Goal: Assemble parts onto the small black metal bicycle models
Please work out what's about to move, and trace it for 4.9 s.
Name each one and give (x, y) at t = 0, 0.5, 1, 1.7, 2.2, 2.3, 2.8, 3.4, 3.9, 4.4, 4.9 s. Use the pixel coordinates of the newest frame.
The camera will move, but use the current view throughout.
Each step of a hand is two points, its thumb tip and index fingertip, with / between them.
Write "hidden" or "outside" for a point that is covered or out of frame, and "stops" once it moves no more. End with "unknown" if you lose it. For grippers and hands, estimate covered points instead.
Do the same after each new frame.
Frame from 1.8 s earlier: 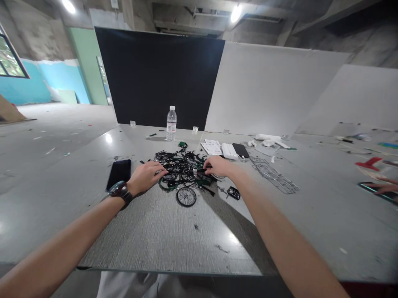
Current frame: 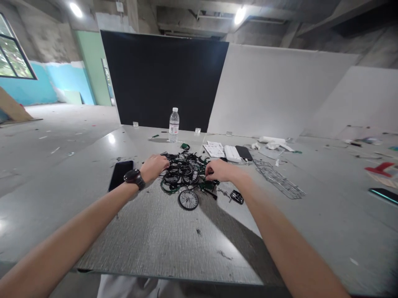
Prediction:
small black-handled screwdriver: (210, 171) (206, 167) (192, 167) (191, 165) (185, 172) (185, 172) (187, 165) (180, 179) (189, 172) (212, 160) (211, 164)
left hand: (169, 165)/(168, 169) (156, 163)/(165, 163) (167, 157)/(170, 161) (175, 163)/(169, 150) (176, 163)/(173, 153) (175, 162)/(169, 149) (171, 157)/(161, 144) stops
right hand: (208, 179)/(208, 178) (202, 171)/(201, 167) (183, 166)/(181, 167) (182, 160)/(181, 167) (174, 172)/(174, 171) (174, 171)/(173, 170) (179, 165)/(175, 160) (176, 181)/(172, 178) (189, 172)/(182, 172) (207, 162)/(203, 163) (206, 168)/(202, 167)

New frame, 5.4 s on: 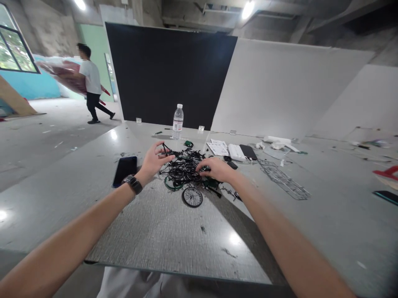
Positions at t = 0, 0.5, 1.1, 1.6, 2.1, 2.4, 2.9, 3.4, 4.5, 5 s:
small black bicycle frame: (170, 152) (170, 154) (174, 162) (174, 163) (174, 160) (173, 163) (172, 167) (171, 163) stops
small black-handled screwdriver: (205, 169) (206, 163) (195, 165) (193, 165) (194, 165) (193, 166) (194, 170) (197, 169) (191, 168) (191, 168)
left hand: (174, 155)/(165, 142) (171, 162)/(171, 153) (183, 163)/(181, 168) (184, 160)/(180, 165) (182, 158)/(178, 163) (182, 157)/(177, 163) (182, 158)/(177, 165) (180, 159)/(175, 166) (176, 150)/(178, 155) (178, 153)/(179, 156)
right hand: (200, 173)/(196, 172) (199, 163)/(195, 165) (184, 165)/(183, 170) (181, 166)/(181, 165) (182, 164)/(181, 164) (181, 167)/(182, 168) (186, 168)/(181, 169) (193, 170)/(190, 166) (181, 167)/(177, 163) (181, 166)/(178, 165)

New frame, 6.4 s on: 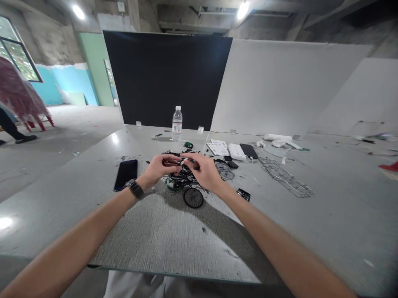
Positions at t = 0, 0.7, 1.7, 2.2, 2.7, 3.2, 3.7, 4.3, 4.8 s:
small black-handled screwdriver: (193, 164) (194, 164) (194, 173) (202, 161) (204, 162) (204, 159) (200, 160) (195, 164) (195, 164)
tiny silver bicycle part: (183, 161) (182, 162) (176, 157) stops
left hand: (182, 169)/(181, 161) (183, 170)/(184, 165) (177, 160)/(177, 155) stops
right hand: (186, 161)/(180, 156) (183, 162)/(183, 159) (191, 175)/(187, 172) (198, 160)/(193, 160) (198, 159)/(196, 164) (198, 155)/(194, 156) (197, 154)/(191, 153) (189, 158)/(184, 156) (190, 158)/(185, 157)

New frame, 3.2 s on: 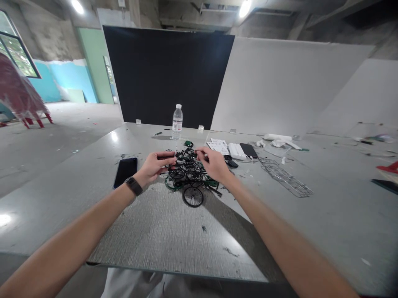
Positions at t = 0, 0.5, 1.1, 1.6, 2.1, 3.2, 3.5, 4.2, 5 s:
small black-handled screwdriver: (205, 157) (201, 159) (196, 163) stops
right hand: (198, 154)/(194, 155) (197, 153)/(191, 152) (190, 157)/(185, 155) (190, 157)/(185, 155) (191, 159)/(185, 157) (190, 159)/(185, 156) stops

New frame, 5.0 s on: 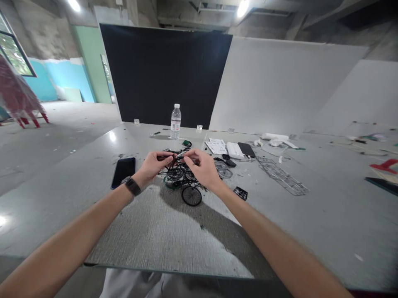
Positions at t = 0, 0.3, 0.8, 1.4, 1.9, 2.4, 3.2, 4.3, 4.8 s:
small black bicycle frame: (166, 156) (167, 156) (168, 157) (168, 157) (168, 157) (167, 157) (167, 157) (174, 161) (174, 155)
small black-handled screwdriver: (195, 161) (193, 161) (192, 162) (192, 161) (193, 161) (193, 160) (193, 163) (188, 167) (185, 170)
right hand: (185, 157)/(184, 158) (182, 158)/(181, 154) (182, 159)/(179, 160) (182, 158)/(180, 159) (182, 157)/(180, 160) (182, 157)/(180, 158) (181, 159)/(178, 159) (185, 167)/(181, 162) (177, 171)/(174, 158)

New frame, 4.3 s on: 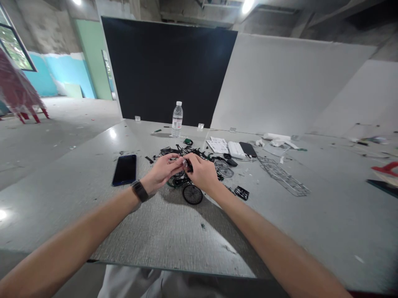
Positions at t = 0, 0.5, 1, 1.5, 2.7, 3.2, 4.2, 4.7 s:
small black bicycle frame: (176, 160) (176, 153) (177, 150) (181, 150) (175, 148) (174, 151) stops
small black-handled screwdriver: (189, 166) (187, 168) (189, 165) (195, 160) (205, 150) (203, 176) (197, 175) (203, 169)
left hand: (185, 158)/(183, 160) (179, 158)/(176, 157) (179, 158)/(174, 156) (184, 162)/(180, 158) (176, 156)/(175, 156) stops
right hand: (187, 165)/(183, 160) (179, 169)/(176, 156) (182, 163)/(177, 159) (184, 158)/(184, 157) (193, 149)/(194, 151) (194, 178)/(193, 177) (192, 177)/(191, 176) (199, 169)/(198, 171)

